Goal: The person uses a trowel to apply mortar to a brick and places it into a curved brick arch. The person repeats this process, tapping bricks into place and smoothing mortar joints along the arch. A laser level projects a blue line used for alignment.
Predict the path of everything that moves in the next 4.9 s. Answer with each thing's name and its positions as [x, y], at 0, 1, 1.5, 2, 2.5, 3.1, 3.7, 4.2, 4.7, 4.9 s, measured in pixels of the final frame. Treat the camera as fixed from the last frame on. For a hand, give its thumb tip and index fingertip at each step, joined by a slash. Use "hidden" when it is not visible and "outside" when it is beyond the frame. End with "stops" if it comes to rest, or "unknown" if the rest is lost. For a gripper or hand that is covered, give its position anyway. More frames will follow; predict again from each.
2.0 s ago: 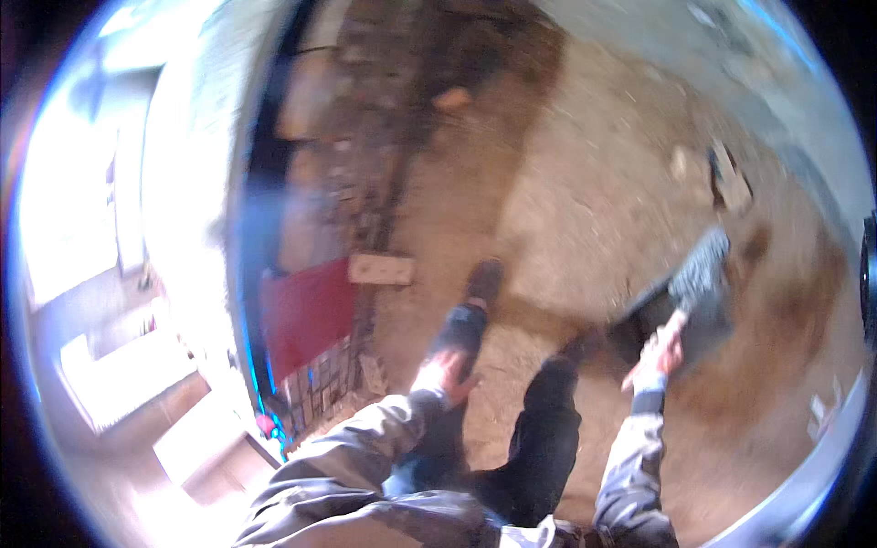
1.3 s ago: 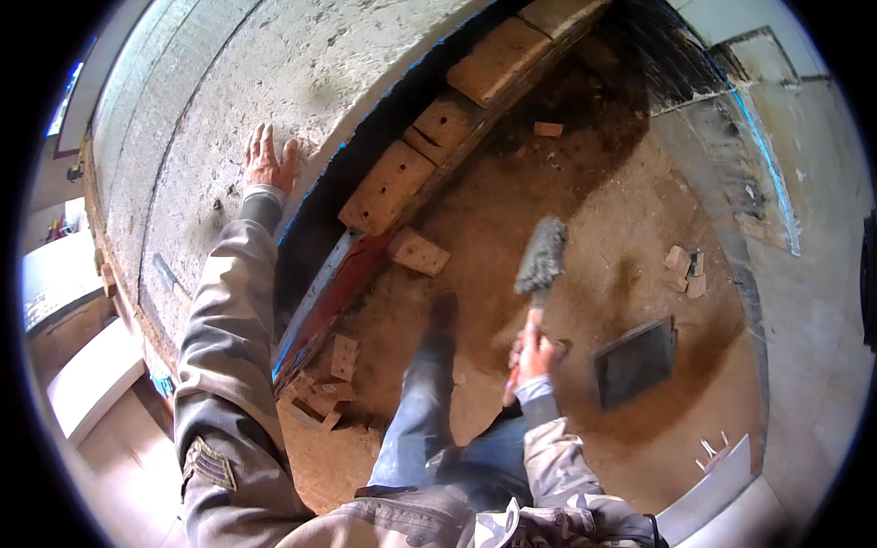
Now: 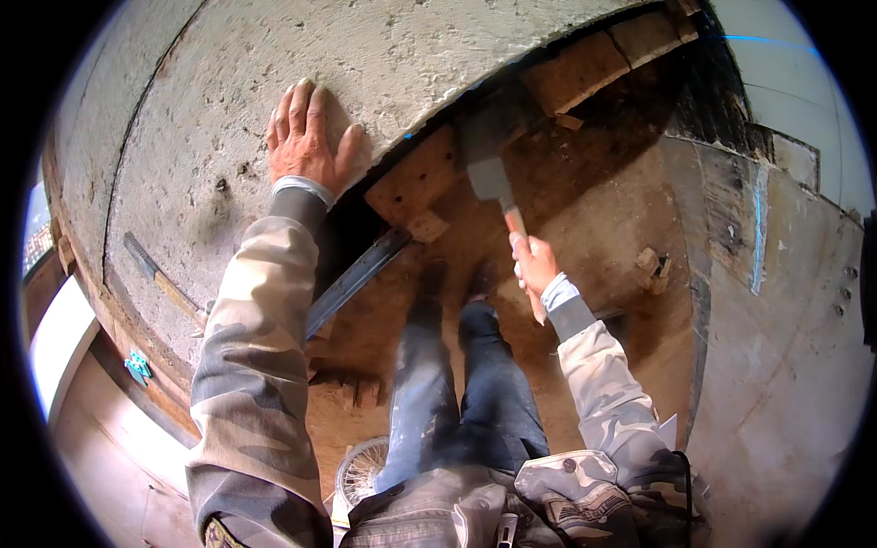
steel trowel with wooden handle: [506, 203] [507, 202] [498, 211] [578, 160] [535, 127] [499, 227] [441, 224] [525, 163] [453, 184] [476, 222]
left hand: [352, 126]/[322, 85] [351, 126]/[320, 84] [353, 126]/[321, 82] [353, 126]/[320, 83] [355, 128]/[323, 84] [351, 124]/[322, 83] [326, 122]/[316, 82] [322, 121]/[306, 83] [330, 123]/[330, 91] [334, 114]/[320, 82]
right hand: [513, 236]/[516, 259] [522, 234]/[522, 260] [524, 239]/[530, 268] [603, 181]/[602, 210] [554, 154]/[554, 169] [510, 244]/[517, 253] [449, 233]/[449, 231] [522, 178]/[518, 196] [456, 198]/[453, 203] [481, 238]/[482, 241]

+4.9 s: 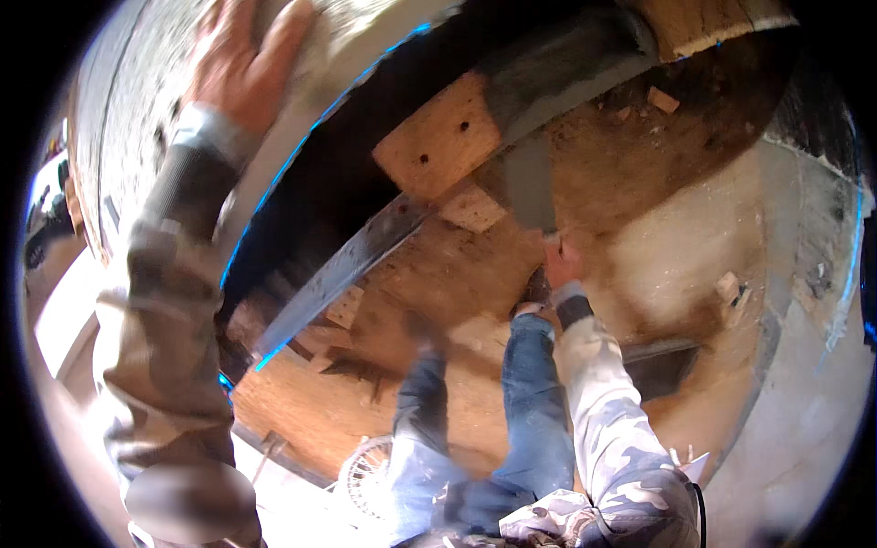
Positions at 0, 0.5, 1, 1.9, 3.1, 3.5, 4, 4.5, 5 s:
steel trowel with wooden handle: [541, 216] [544, 274] [543, 347] [474, 384] [651, 532] [677, 475] [699, 383] [685, 430] [729, 330]
orange clay brick: hidden hidden hidden [371, 384] [636, 465] [625, 450] [614, 442] [704, 344] [637, 462]
left hand: [286, 10]/outside [457, 437]/[449, 419] [372, 349]/[366, 359] [353, 388]/[372, 376] [594, 482]/[632, 462] [611, 464]/[613, 442] [592, 457]/[594, 437] [732, 290]/[706, 296] [658, 434]/[660, 391]
right hand: [545, 239]/[546, 242] [594, 373]/[603, 373] [560, 395]/[579, 396] [493, 417]/[508, 426] outside/[661, 545] [664, 500]/[674, 497] [693, 421]/[697, 419] [653, 475]/[654, 467] [711, 374]/[695, 379]

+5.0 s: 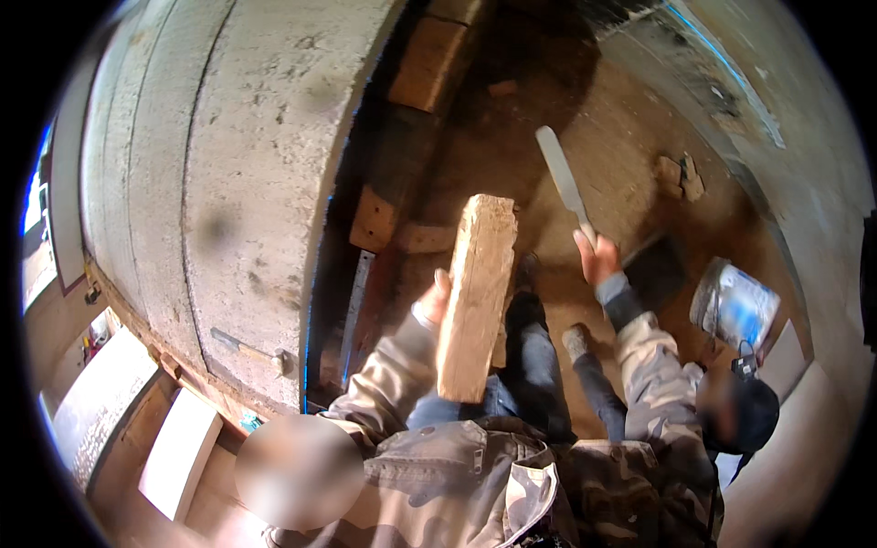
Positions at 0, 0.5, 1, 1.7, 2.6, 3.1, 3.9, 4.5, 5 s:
steel trowel with wooden handle: [575, 205] [547, 294] [553, 301] [534, 269] [447, 219] [444, 211] [447, 167] [445, 177] [472, 193]
orange clay brick: [477, 295] [403, 174] [395, 147] [395, 155] [399, 152] [406, 148] [411, 151] [408, 153] [394, 157]
left hand: [436, 269]/[481, 261] [418, 172]/[379, 141] [413, 162]/[368, 128] [392, 195]/[359, 159] [401, 203]/[384, 168] [404, 200]/[392, 168] [402, 204]/[390, 172] [398, 202]/[387, 178] [383, 201]/[377, 177]
right hand: [576, 239]/[583, 249] [546, 319]/[548, 331] [550, 319]/[550, 335] [533, 296]/[542, 304] [471, 253]/[487, 252] [469, 247]/[486, 248] [466, 209]/[484, 213] [464, 213]/[481, 217] [481, 215]/[491, 237]

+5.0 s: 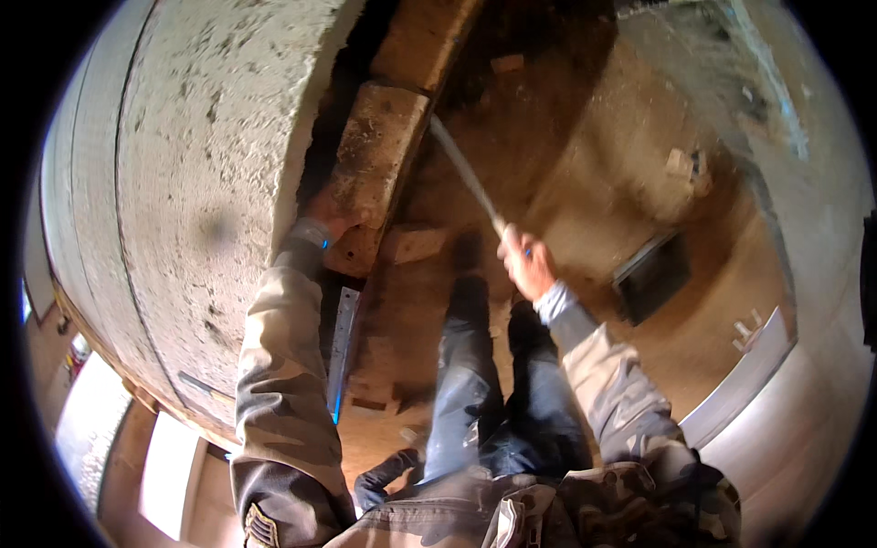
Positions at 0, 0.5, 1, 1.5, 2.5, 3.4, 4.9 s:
steel trowel with wooden handle: [485, 203] [463, 201] [439, 270] [503, 139] [456, 205] [454, 226] [510, 159]
orange clay brick: [377, 151] [386, 148] [376, 151] [381, 145] [397, 138] [390, 141] [381, 151]
left hand: [365, 212]/[354, 178] [355, 216]/[345, 180] [350, 214]/[342, 180] [371, 211]/[358, 173] [390, 205]/[364, 162] [390, 212]/[363, 171] [374, 215]/[361, 176]
right hand: [500, 234]/[508, 259] [481, 224]/[478, 228] [466, 289]/[468, 294] [523, 189]/[523, 212] [480, 228]/[503, 239] [477, 252]/[502, 255] [521, 185]/[518, 217]

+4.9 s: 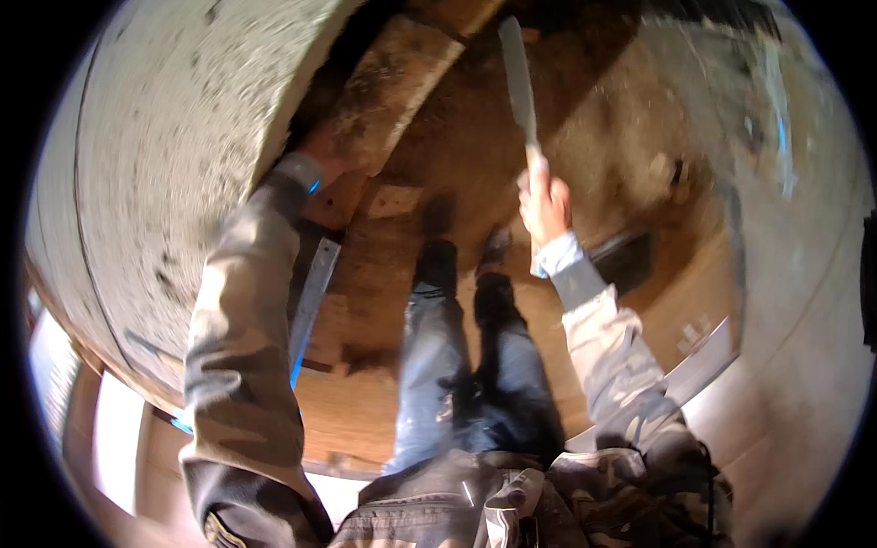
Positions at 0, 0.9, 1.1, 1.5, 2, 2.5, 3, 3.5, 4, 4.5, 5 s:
steel trowel with wooden handle: [529, 130] [433, 252] [529, 282] [605, 278] [605, 246] [604, 238] [624, 258] [586, 224] [395, 157] [354, 169] [318, 174]
orange clay brick: [391, 93] [349, 85] [377, 101] stops
left hand: [364, 160]/[356, 117] [284, 143]/[296, 128] [279, 136]/[248, 103] [476, 333]/[467, 310] [494, 321]/[484, 305] [499, 316]/[488, 302] [497, 324]/[479, 308] [306, 298]/[290, 296] [209, 238]/[195, 239] [200, 247]/[188, 247] [201, 243]/[185, 241]
right hand: [536, 159]/[522, 189] [451, 278]/[455, 286] [529, 286]/[524, 291] [599, 286]/[588, 294] [602, 255]/[597, 261] [601, 245]/[589, 248] [621, 267]/[612, 269] [604, 241]/[602, 249] [444, 153]/[471, 121] [399, 157]/[391, 142] [331, 162]/[331, 149]

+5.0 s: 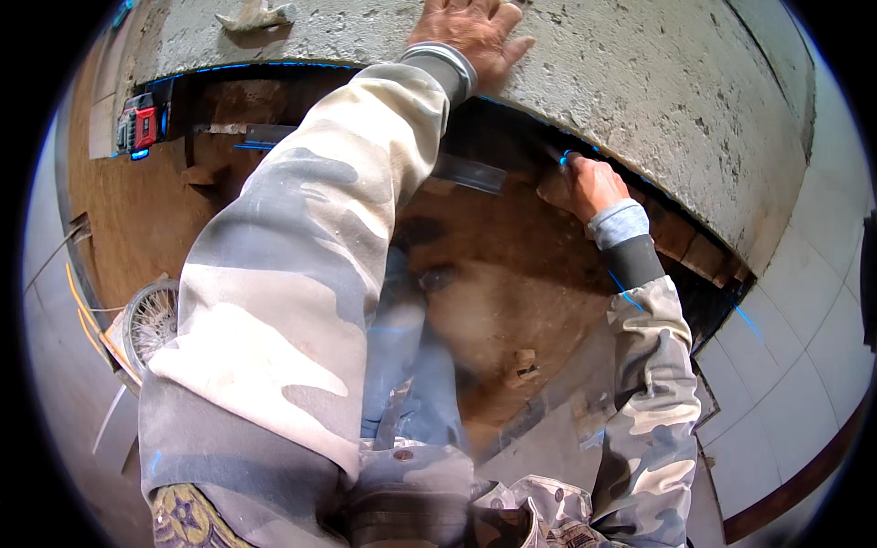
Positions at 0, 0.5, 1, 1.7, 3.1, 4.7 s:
steel trowel with wooden handle: [551, 152] [590, 182] [530, 164] [560, 174] [547, 228] [597, 194]
right hand: [572, 172]/[575, 167] [619, 218]/[602, 188] [561, 181]/[546, 165] [585, 211]/[573, 182] [553, 265]/[549, 247] [626, 220]/[607, 197]

